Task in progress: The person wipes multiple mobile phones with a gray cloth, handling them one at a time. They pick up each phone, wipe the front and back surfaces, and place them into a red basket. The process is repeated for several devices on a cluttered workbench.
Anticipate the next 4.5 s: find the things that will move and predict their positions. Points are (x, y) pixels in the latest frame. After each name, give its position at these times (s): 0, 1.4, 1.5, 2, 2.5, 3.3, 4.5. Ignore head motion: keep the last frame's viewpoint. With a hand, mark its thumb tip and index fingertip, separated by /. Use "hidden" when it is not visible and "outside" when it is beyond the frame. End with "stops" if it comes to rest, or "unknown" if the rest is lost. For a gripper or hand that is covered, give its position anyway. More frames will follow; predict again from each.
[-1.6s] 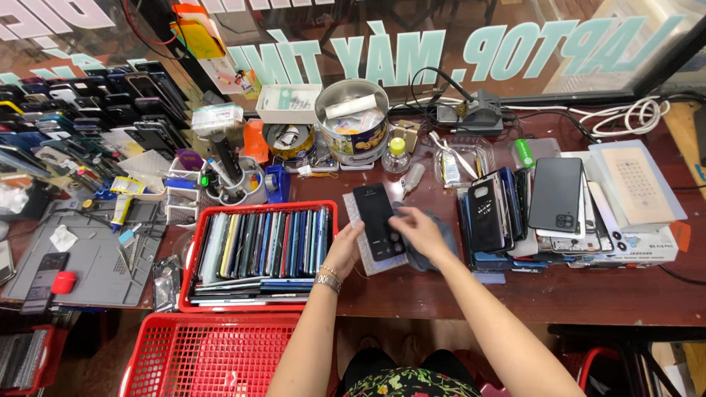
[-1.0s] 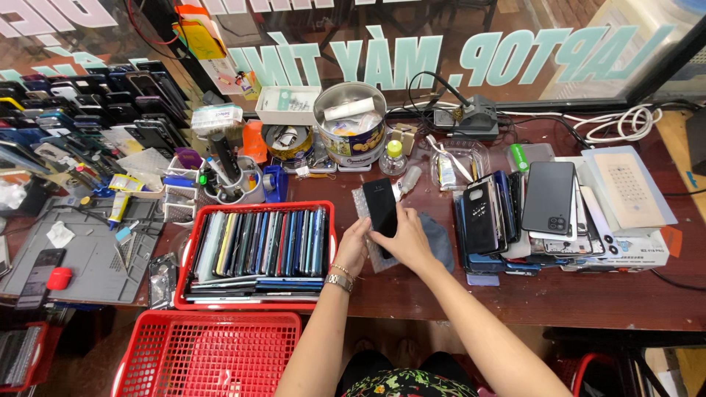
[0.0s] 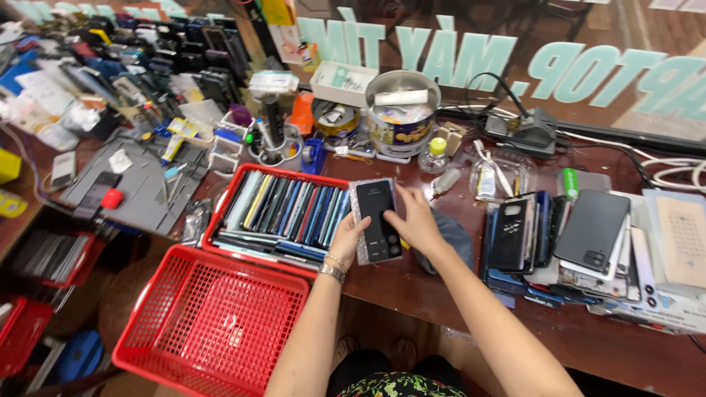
black phone: (378, 219) (180, 293) (179, 292) (179, 290) (183, 280) stops
blue phone in bubble wrap: (366, 223) (170, 291) (168, 291) (164, 289) (165, 278) stops
gray cloth: (450, 243) (450, 243) (450, 243) (450, 243) (450, 243) (437, 245) (580, 190)
left hand: (369, 219)/(373, 209) (164, 318)/(159, 319) (166, 318)/(158, 319) (173, 316)/(165, 321) (196, 258)/(199, 260) (380, 213)/(380, 212) (517, 234)/(485, 226)
right hand: (384, 216)/(397, 184) (202, 271)/(200, 255) (198, 272)/(196, 255) (197, 272)/(201, 256) (203, 255)/(199, 246) (392, 224)/(398, 199) (602, 193)/(616, 183)

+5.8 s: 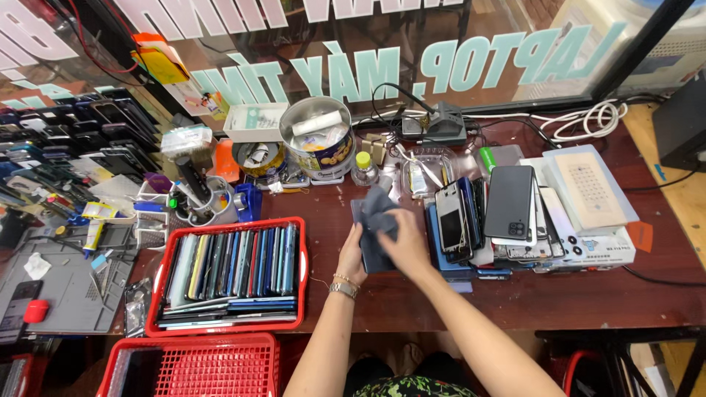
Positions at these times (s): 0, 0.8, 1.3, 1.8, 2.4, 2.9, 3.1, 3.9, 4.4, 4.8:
gray cloth: (378, 214) (416, 257) (416, 257) (416, 257) (401, 236) (383, 243) (346, 233) (387, 248) (378, 228) (378, 228)
black phone with rubber band: (373, 240) (391, 233) (419, 236) (424, 231) (367, 251) (343, 251) (355, 268) (328, 264) (240, 328) (171, 378)
phone screen with exposed frame: (450, 218) (455, 209) (445, 214) (440, 213) (399, 244) stops
left hand: (358, 224)/(370, 217) (387, 233)/(387, 216) (421, 236)/(422, 217) (424, 231)/(428, 224) (348, 235)/(375, 240) (322, 236)/(353, 242) (331, 228)/(359, 228) (328, 267)/(335, 265) (236, 336)/(238, 330) outside
right hand: (381, 232)/(392, 215) (452, 226)/(460, 209) (455, 227)/(461, 207) (444, 232)/(451, 217) (383, 255)/(383, 239) (387, 239)/(389, 221) (347, 251)/(347, 230) (350, 235)/(346, 210) (238, 296)/(233, 291) (167, 349)/(160, 345)

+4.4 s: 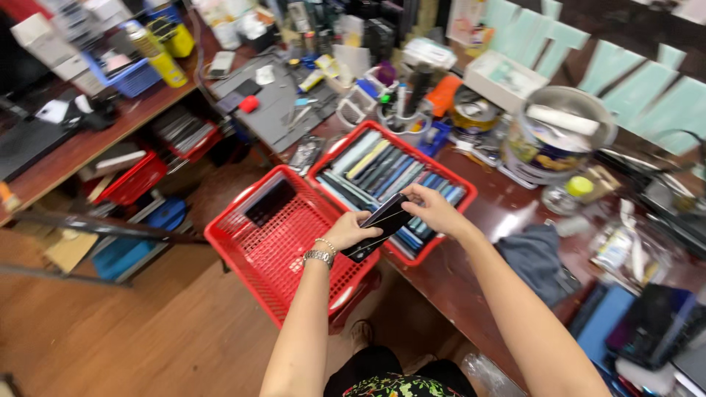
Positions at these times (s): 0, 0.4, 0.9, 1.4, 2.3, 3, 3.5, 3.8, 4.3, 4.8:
gray cloth: (534, 260) (534, 260) (534, 260) (534, 260) (534, 260) (534, 260) (534, 260) (532, 255) (486, 260) (498, 252)
black phone with rubber band: (377, 227) (306, 214) (285, 210) (280, 200) (279, 194) stops
small clear dropper bottle: (574, 225) (574, 225) (574, 225) (574, 225) (574, 225) (574, 225) (574, 225) (574, 225) (582, 225) (605, 211)
yellow plastic pry tool: (493, 257) (493, 257) (493, 257) (493, 257) (493, 257) (493, 257) (499, 258) (486, 257) (465, 254) (465, 254)
left hand: (379, 233)/(379, 229) (282, 231)/(281, 223) (261, 223)/(259, 218) (256, 213)/(250, 209) (306, 210)/(297, 200) (450, 231)/(449, 219) (510, 265)/(514, 256) (514, 261)/(513, 247) (544, 239)/(537, 233) (569, 226)/(568, 223)
right hand: (403, 206)/(400, 198) (324, 195)/(322, 188) (302, 202)/(303, 181) (295, 200)/(300, 180) (312, 203)/(316, 186) (454, 242)/(452, 232) (521, 270)/(525, 260) (546, 269)/(565, 261) (568, 244)/(568, 233) (613, 209)/(617, 206)

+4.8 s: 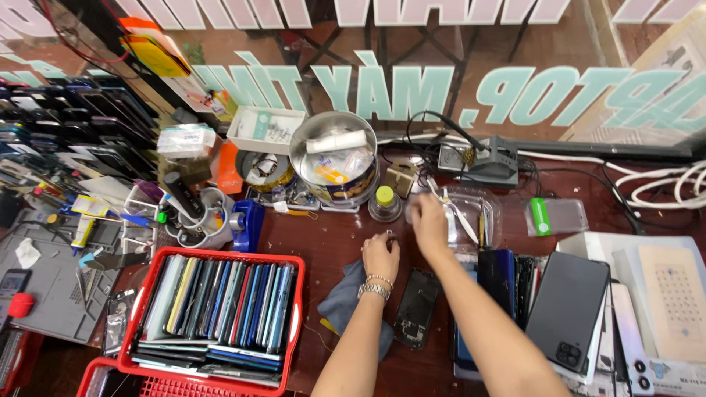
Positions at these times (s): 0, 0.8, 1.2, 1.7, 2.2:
phone screen with exposed frame: (417, 308) (421, 277) (538, 279) outside hidden
small clear dropper bottle: (413, 208) (434, 208) stops
left hand: (395, 243)/(394, 238) (417, 277)/(409, 270) (502, 288)/(509, 281) (596, 329)/(587, 297) (530, 317)/(519, 293)
right hand: (411, 210)/(412, 206) (437, 276)/(449, 256) (535, 316)/(540, 296) outside (654, 337)/(664, 320)

